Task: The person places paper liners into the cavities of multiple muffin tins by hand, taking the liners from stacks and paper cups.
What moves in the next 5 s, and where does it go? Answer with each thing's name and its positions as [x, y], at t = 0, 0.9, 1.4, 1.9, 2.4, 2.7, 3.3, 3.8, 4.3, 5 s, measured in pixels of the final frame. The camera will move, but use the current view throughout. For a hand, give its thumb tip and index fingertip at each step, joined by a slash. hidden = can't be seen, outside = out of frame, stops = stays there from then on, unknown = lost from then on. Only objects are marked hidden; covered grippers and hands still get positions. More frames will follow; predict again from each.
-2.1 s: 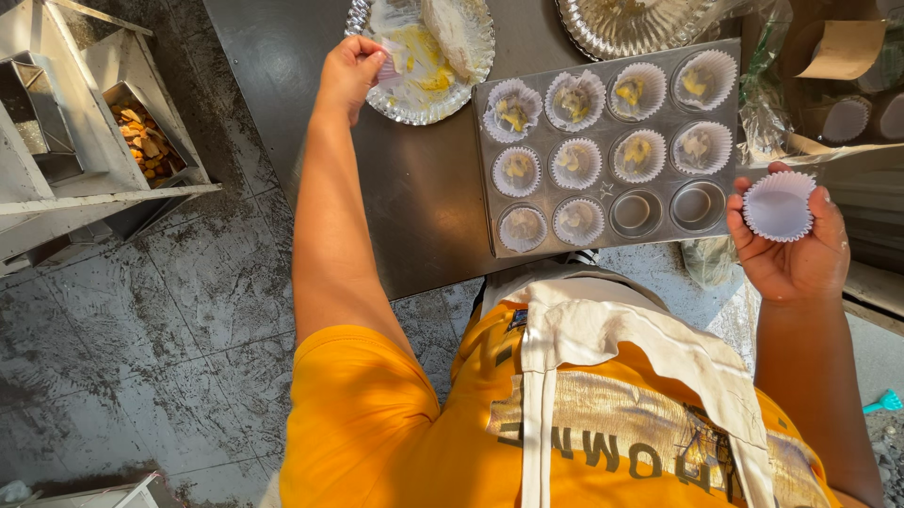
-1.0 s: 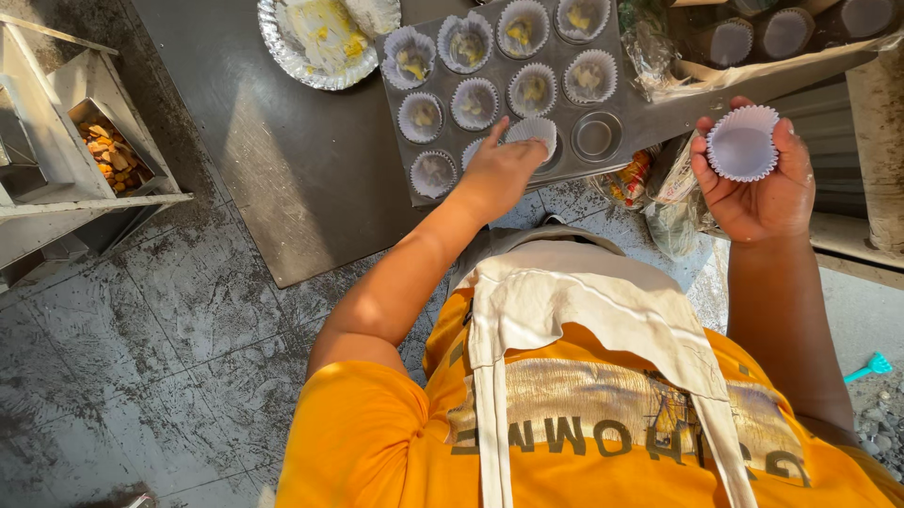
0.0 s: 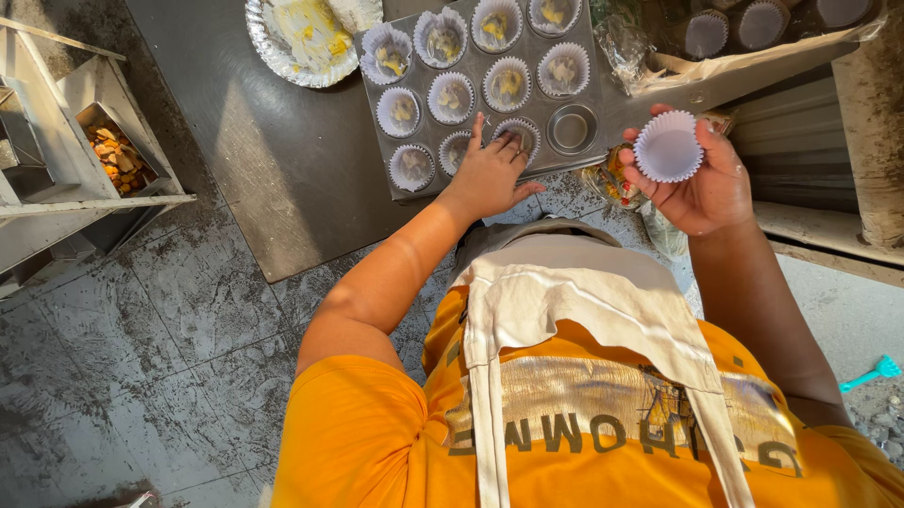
metal muffin tin: [482, 87] [482, 87] [482, 87] [482, 87] [482, 87] [482, 87] [482, 87] [487, 88] [488, 88] [272, 223]
stack of white paper liners: [670, 147] [546, 112] [584, 125] [608, 122] [726, 139] [791, 162] [712, 133] [632, 113] [648, 110] [388, 188]
white paper liner: hidden [533, 122] [325, 39] [356, 68] [557, 87] [604, 118] [371, 206] stops
left hand: [543, 188]/[523, 150] [512, 142]/[503, 130] [323, 34]/[327, 35] [340, 52]/[336, 50] [543, 117]/[544, 106] [600, 146]/[613, 136] [585, 138]/[586, 102] [378, 145]/[382, 138] [390, 136]/[392, 133] [222, 295]/[220, 284]
right hand: [707, 118]/[660, 115] [569, 82]/[531, 90] [613, 94]/[577, 98] [639, 92]/[600, 98] [774, 113]/[722, 118] [848, 138]/[788, 137] [740, 102]/[695, 105] [625, 91]/[624, 82] [648, 84]/[646, 71] [362, 176]/[365, 176]

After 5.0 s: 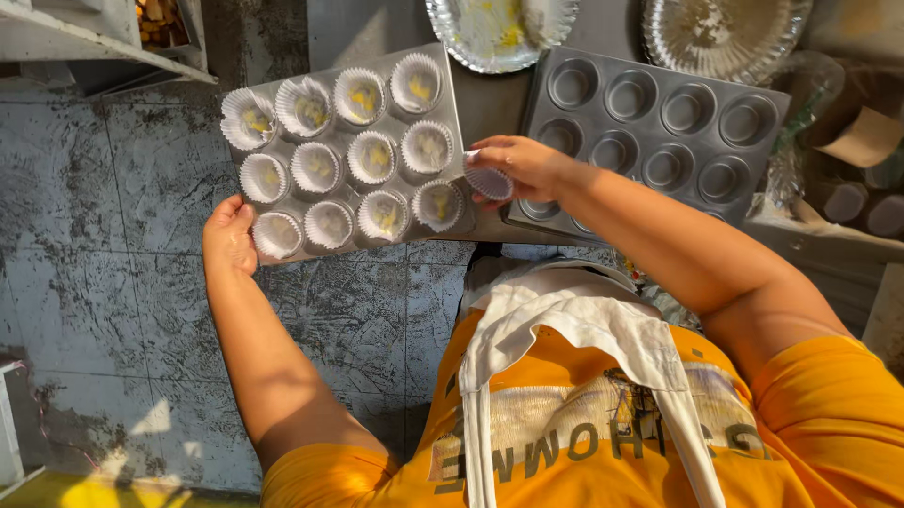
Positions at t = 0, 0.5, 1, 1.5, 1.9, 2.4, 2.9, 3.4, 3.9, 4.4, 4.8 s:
metal muffin tin: [346, 158] [395, 152] [397, 114] stops
stack of white paper liners: [489, 179] [466, 204] [586, 179] [611, 166] [653, 181] [665, 173] [689, 185] [723, 213] [718, 207] [664, 162] [687, 169]
white paper liner: hidden hidden hidden [621, 163] outside outside [491, 4] [566, 26] [577, 27] stops
white paper liner: hidden hidden hidden hidden hidden hidden hidden hidden hidden [651, 158] outside
left hand: [251, 204]/[251, 192] [300, 174]/[304, 165] [569, 214]/[591, 195] [591, 187]/[592, 176] outside [468, 12]/outside [488, 10]/[494, 13] [551, 61]/[563, 50] [635, 129]/[659, 107] [648, 192]/[658, 178] outside
right hand: [474, 159]/[467, 155] [457, 181]/[454, 173] [603, 154]/[565, 151] [631, 139]/[594, 141] [685, 158]/[644, 152] [697, 155]/[661, 146] [722, 168]/[680, 156] [763, 201]/[718, 181] [758, 194]/[713, 179] [694, 139]/[656, 138] [726, 148]/[677, 146]

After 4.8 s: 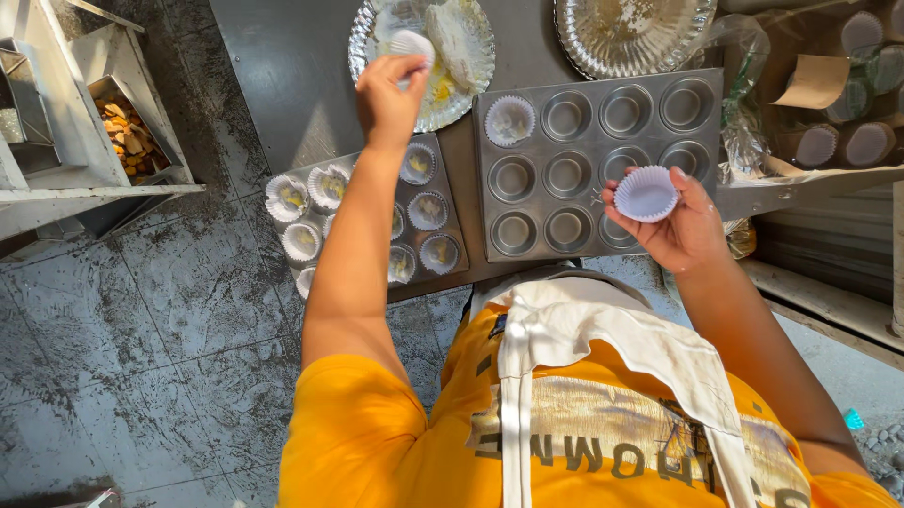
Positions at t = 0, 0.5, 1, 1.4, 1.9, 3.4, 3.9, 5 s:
stack of white paper liners: [647, 193] [655, 201] [671, 197] [698, 216] [731, 235] [635, 188] [634, 189] [757, 235]
white paper liner: [411, 51] [399, 54] [418, 77] [544, 69] [557, 88] [550, 79] stops
white paper liner: hidden hidden hidden hidden hidden [370, 51] [387, 59] [599, 72]
left hand: [421, 72]/[421, 61] [422, 81]/[416, 60] [413, 76]/[422, 78] [542, 93]/[544, 83] [575, 128]/[551, 92] [387, 71]/[385, 68] [401, 82]/[404, 69] [606, 110]/[586, 89]
right hand: [677, 166]/[630, 173] [686, 179]/[642, 182] [705, 176]/[656, 176] [736, 196]/[683, 190] [772, 219]/[717, 208] [667, 161]/[621, 168] [666, 165]/[621, 168] [797, 217]/[742, 208]

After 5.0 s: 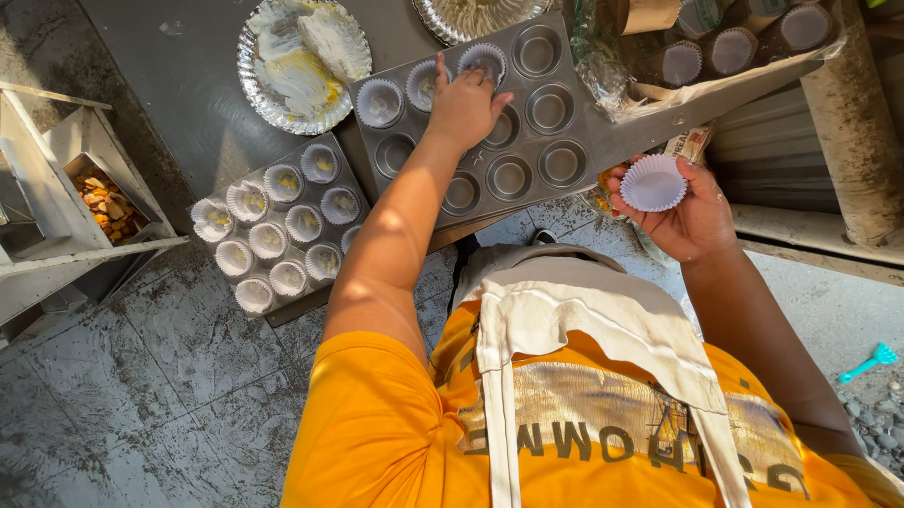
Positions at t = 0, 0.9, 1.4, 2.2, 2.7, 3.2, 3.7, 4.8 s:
metal muffin tin: [285, 229] [285, 229] [285, 229] [285, 229] [285, 229] [285, 229] [285, 229] [315, 218]
stack of white paper liners: [654, 183] [494, 144] [529, 148] [538, 144] [571, 146] [645, 160] [639, 159] [688, 97]
white paper liner: [482, 63] [445, 51] stops
white paper liner: hidden [297, 132] [235, 30] [295, 68] [307, 61] [524, 4] [433, 24] [433, 24]
left hand: [506, 98]/[487, 83] [478, 172]/[470, 160] [306, 67]/[307, 63] [345, 101]/[347, 85] [374, 97]/[389, 96] [548, 59]/[558, 43] [524, 61]/[517, 34] [390, 247]/[407, 249]
right hand: [683, 158]/[637, 161] [505, 114]/[477, 130] [547, 117]/[517, 134] [557, 113]/[526, 128] [596, 118]/[560, 128] [677, 133]/[633, 137] [669, 133]/[629, 141] [675, 69]/[656, 91]

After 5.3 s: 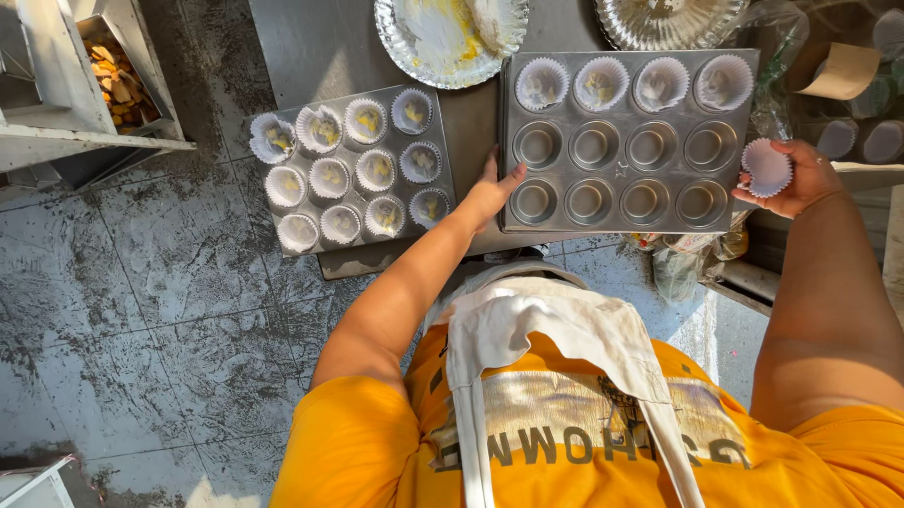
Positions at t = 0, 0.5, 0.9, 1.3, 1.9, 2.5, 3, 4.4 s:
stack of metal muffin tins: [624, 143] [572, 149] [570, 120] stops
stack of white paper liners: [766, 168] [717, 158] [710, 154] [604, 165] [597, 159] [656, 182] [654, 166] [595, 167]
white paper liner: hidden hidden hidden hidden [573, 157] outside outside [484, 126]
left hand: [525, 165]/[496, 145] [494, 186]/[453, 167] [533, 193]/[533, 156] [597, 211]/[619, 192] [567, 185]/[561, 172] outside outside [559, 204]/[569, 174]
right hand: [777, 140]/[750, 151] [730, 133]/[707, 139] [750, 134]/[702, 116] [629, 138]/[584, 130] [618, 130]/[571, 128] [690, 159]/[644, 151] [689, 142]/[642, 135] [619, 140]/[578, 138]

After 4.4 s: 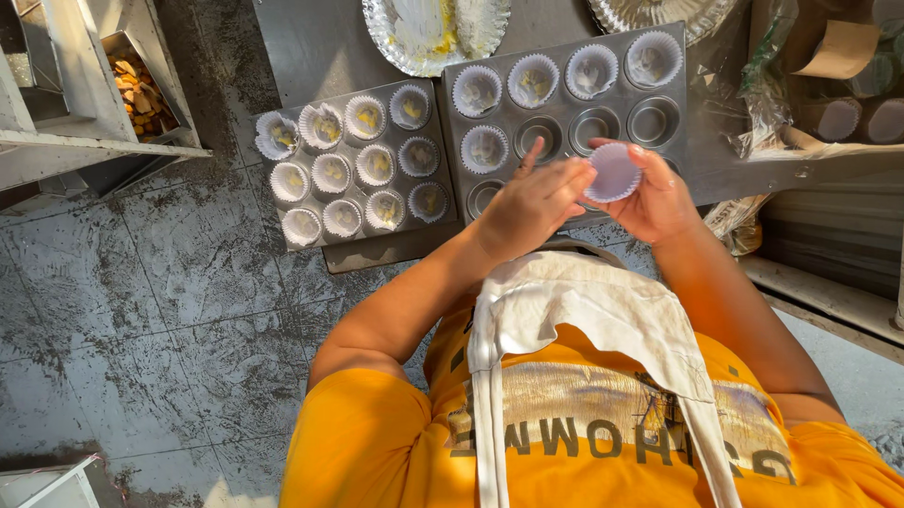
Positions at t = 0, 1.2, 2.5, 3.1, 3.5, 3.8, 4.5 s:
stack of white paper liners: [612, 172] [630, 174] [705, 175] [643, 148] [656, 139] [638, 133] [656, 113]
white paper liner: hidden outside [557, 115] [565, 118] stops
white paper liner: hidden hidden hidden [638, 145] outside outside [497, 18]
left hand: [576, 208]/[586, 178] [431, 18]/outside [576, 161]/[565, 129] [638, 177]/[647, 166] outside outside [480, 22]/[492, 22]
right hand: [635, 144]/[594, 143] [658, 154]/[618, 152] [745, 154]/[688, 144] [668, 120]/[620, 123] [691, 111]/[642, 115] [672, 104]/[626, 108] [694, 81]/[639, 85]

